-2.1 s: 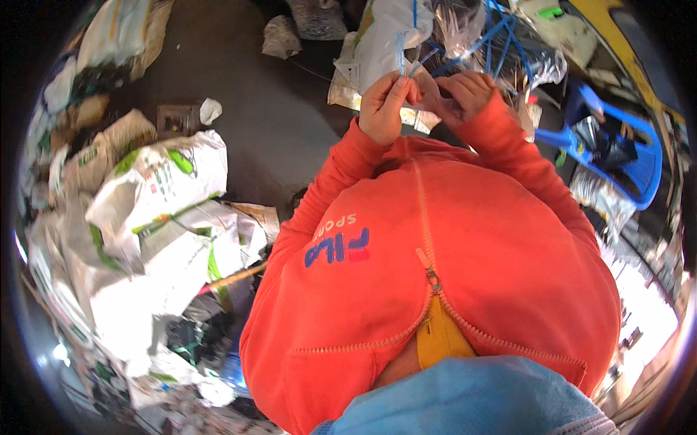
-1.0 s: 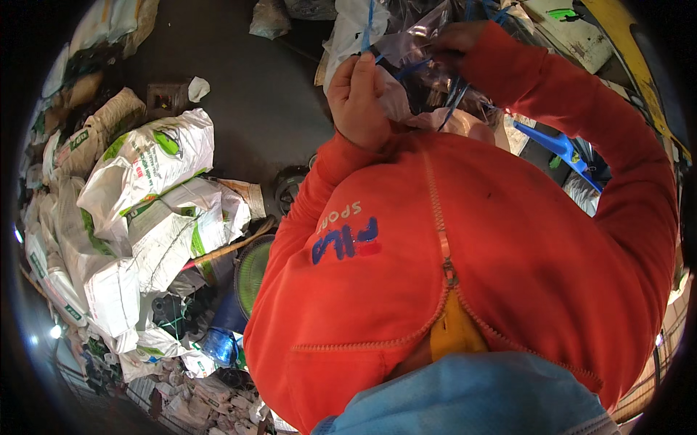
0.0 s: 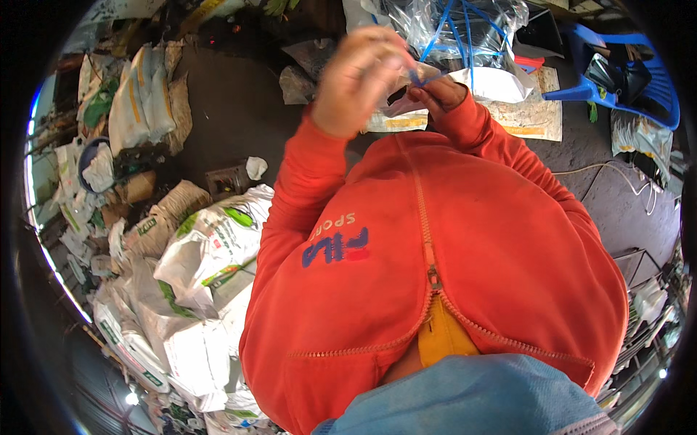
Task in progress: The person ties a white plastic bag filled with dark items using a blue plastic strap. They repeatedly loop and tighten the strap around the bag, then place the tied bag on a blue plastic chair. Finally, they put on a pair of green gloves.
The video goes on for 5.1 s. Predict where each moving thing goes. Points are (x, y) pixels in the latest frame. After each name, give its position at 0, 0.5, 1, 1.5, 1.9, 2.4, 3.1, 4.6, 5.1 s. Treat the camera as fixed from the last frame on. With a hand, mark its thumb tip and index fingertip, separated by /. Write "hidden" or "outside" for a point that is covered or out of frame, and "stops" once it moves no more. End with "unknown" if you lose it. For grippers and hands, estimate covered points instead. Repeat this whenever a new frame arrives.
white woven sack filled with dark items: (446, 49) (446, 43) (444, 48) (426, 58) (428, 65) (438, 50) (436, 46) (432, 50) (429, 51)
blue plastic strap: (427, 60) (432, 47) (427, 53) (402, 55) (379, 51) (423, 52) (422, 46) (423, 57) (424, 61)
left hand: (396, 64)/(405, 67) (423, 66)/(409, 65) (419, 75)/(413, 72) (414, 77)/(411, 76) (411, 74)/(409, 66) (409, 68)/(404, 63) (417, 64)/(408, 71) (434, 53)/(413, 76) (433, 51)/(416, 73)
right hand: (414, 93)/(415, 91) (425, 104)/(417, 103) (436, 74)/(432, 82) (419, 54)/(419, 47) (395, 38)/(395, 29) (417, 87)/(421, 75) (411, 81)/(419, 67) (417, 90)/(422, 80) (424, 85)/(428, 77)

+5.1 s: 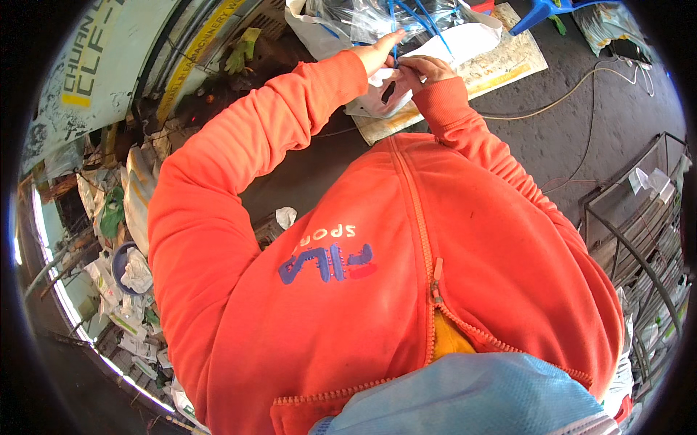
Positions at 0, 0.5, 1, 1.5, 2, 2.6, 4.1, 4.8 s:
white woven sack filled with dark items: (394, 38) (394, 34) (384, 39) (376, 39) (394, 35) (397, 36) (395, 34) (396, 24)
blue plastic strap: (394, 49) (399, 44) (400, 15) (396, 11) (393, 33) (395, 38) outside (397, 27)
left hand: (398, 36)/(393, 65) (400, 37)/(396, 55) (392, 62)/(397, 62) (404, 65)/(396, 66) (383, 70)/(383, 68) (361, 55)/(366, 61) (405, 60)/(402, 57) (401, 49)/(394, 52)
right hand: (407, 71)/(406, 62) (400, 74)/(407, 66) (397, 62)/(412, 57) (395, 60)/(414, 59) (400, 63)/(391, 51) (398, 60)/(397, 60) (401, 37)/(400, 25) (417, 57)/(407, 53)

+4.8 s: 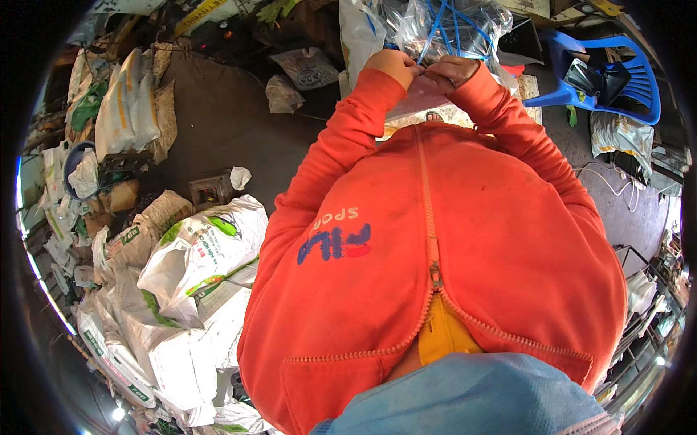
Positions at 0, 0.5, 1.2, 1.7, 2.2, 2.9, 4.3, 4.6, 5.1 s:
white woven sack filled with dark items: (427, 46) (420, 50) (430, 75) (428, 60) (421, 50) stops
blue plastic strap: (426, 48) (435, 18) (447, 56) (386, 44) (412, 52) (414, 51) (418, 53) stops
left hand: (419, 68)/(411, 68) (409, 75)/(399, 71) (405, 77)/(399, 69) (401, 76)/(394, 70) (400, 71)/(392, 71) (402, 72)/(396, 73) (398, 75)/(404, 72) (396, 67)/(401, 63) (399, 73)/(391, 66)
right hand: (429, 79)/(423, 72) (421, 63)/(421, 58) (370, 64)/(362, 61) (396, 49)/(391, 41) (409, 77)/(413, 73) (408, 80)/(413, 72) (410, 77)/(419, 74) (415, 78)/(420, 73) (418, 82)/(420, 74)

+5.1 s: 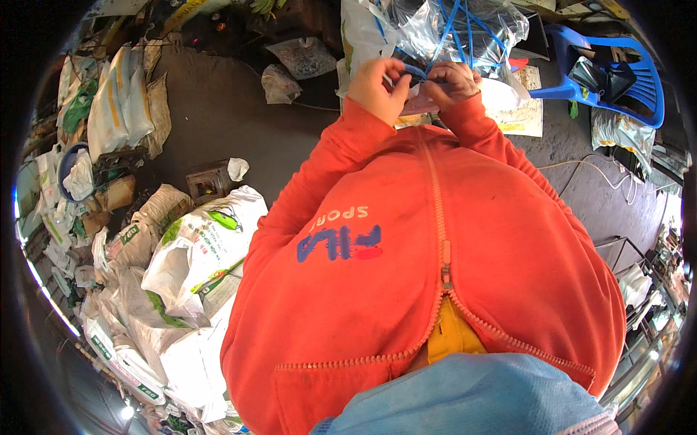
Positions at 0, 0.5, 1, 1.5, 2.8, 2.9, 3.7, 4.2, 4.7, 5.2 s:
white woven sack filled with dark items: (433, 49) (434, 47) (437, 50) (434, 51) (424, 45) (424, 46) (416, 49) (424, 53) (432, 54) (440, 61)
blue plastic strap: (431, 60) (436, 51) (434, 53) (435, 31) (409, 52) (408, 53) (414, 53) (420, 61) (434, 60) (439, 61)
left hand: (409, 78)/(400, 70) (434, 77)/(428, 74) (427, 74)/(418, 76) (418, 80)/(409, 78) (407, 78)/(402, 77) (407, 78)/(403, 77) (410, 84)/(406, 77) (415, 67)/(408, 73) (418, 65)/(397, 75) (372, 56)/(370, 44)
right hand: (428, 86)/(430, 78) (426, 84)/(427, 77) (442, 81)/(442, 72) (437, 61)/(431, 55) (424, 77)/(421, 74) (424, 79)/(421, 74) (417, 81)/(420, 75) (423, 86)/(431, 79) (429, 84)/(432, 79) (424, 96)/(433, 93)

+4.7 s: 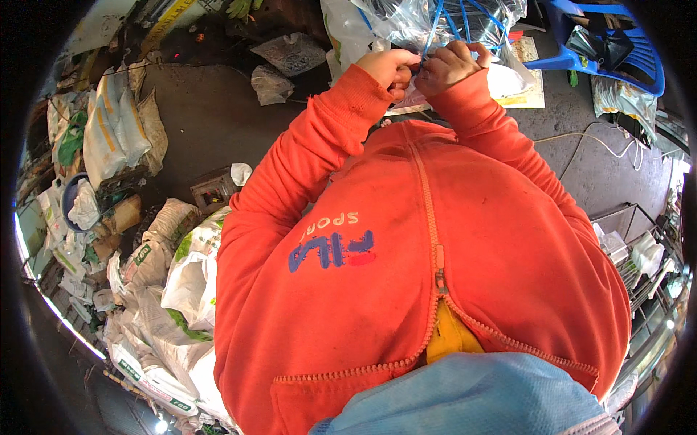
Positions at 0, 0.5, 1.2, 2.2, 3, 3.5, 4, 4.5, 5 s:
white woven sack filled with dark items: (425, 38) (432, 45) (404, 31) (304, 66) (322, 50) (382, 26) (394, 45) stops
blue plastic strap: (428, 46) (416, 49) (410, 14) (282, 56) (302, 36) outside (394, 5) stops
left hand: (413, 56)/(392, 69) (361, 51)/(357, 38) (321, 51)/(325, 33) (256, 124)/(241, 115) (295, 98)/(266, 80) (354, 62)/(324, 33) (313, 121)/(316, 120) (500, 58)/(486, 50) (586, 47)/(575, 23)
right hand: (426, 73)/(429, 68) (423, 87)/(433, 84) outside (317, 73)/(338, 9) (355, 38)/outside (465, 31)/(473, 1) (561, 156)/(561, 151) (580, 113)/(577, 107) (614, 75)/(616, 77)

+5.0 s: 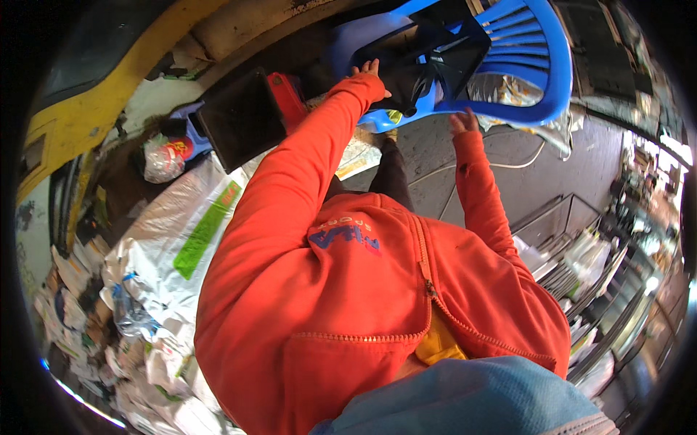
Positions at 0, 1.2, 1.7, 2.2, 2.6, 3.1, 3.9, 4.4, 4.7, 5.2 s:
black plastic tray-shaped part: (397, 82) (326, 202) (311, 168) stops
black plastic tray-shaped part: (449, 46) (387, 122) (332, 148) (340, 148) stops
black plastic tray-shaped part: hidden (406, 43) (406, 43) (397, 44) (343, 170) (319, 158) stops
green glove with yellow cuff: (395, 114) (395, 114) (395, 114) (395, 114) (395, 114) (395, 114) (395, 114) (386, 143) (382, 214) (432, 62)
green glove: (432, 106) (432, 106) (432, 106) (432, 106) (432, 106) (432, 106) (439, 129) (571, 92) hidden hidden
blue plastic chair: (463, 65) (463, 65) (463, 65) (463, 65) (463, 65) (463, 65) (463, 65) (463, 65) (439, 47) (456, 56)
left hand: (390, 94)/(374, 60) (322, 220)/(322, 222) (325, 189)/(323, 189) (379, 191)/(376, 184) (401, 196)/(401, 192) (417, 198)/(420, 195) (406, 159)/(401, 153) (376, 162)/(370, 157) (382, 209)/(371, 209) (430, 68)/(435, 62)
right hand: (449, 114)/(464, 108) (409, 136)/(406, 127) (332, 147)/(332, 142) (401, 52)/(407, 35) (363, 184)/(355, 185) (375, 171)/(373, 169) (445, 121)/(444, 122) (572, 72)/(563, 65) (530, 32)/(538, 24) (560, 52)/(565, 41)

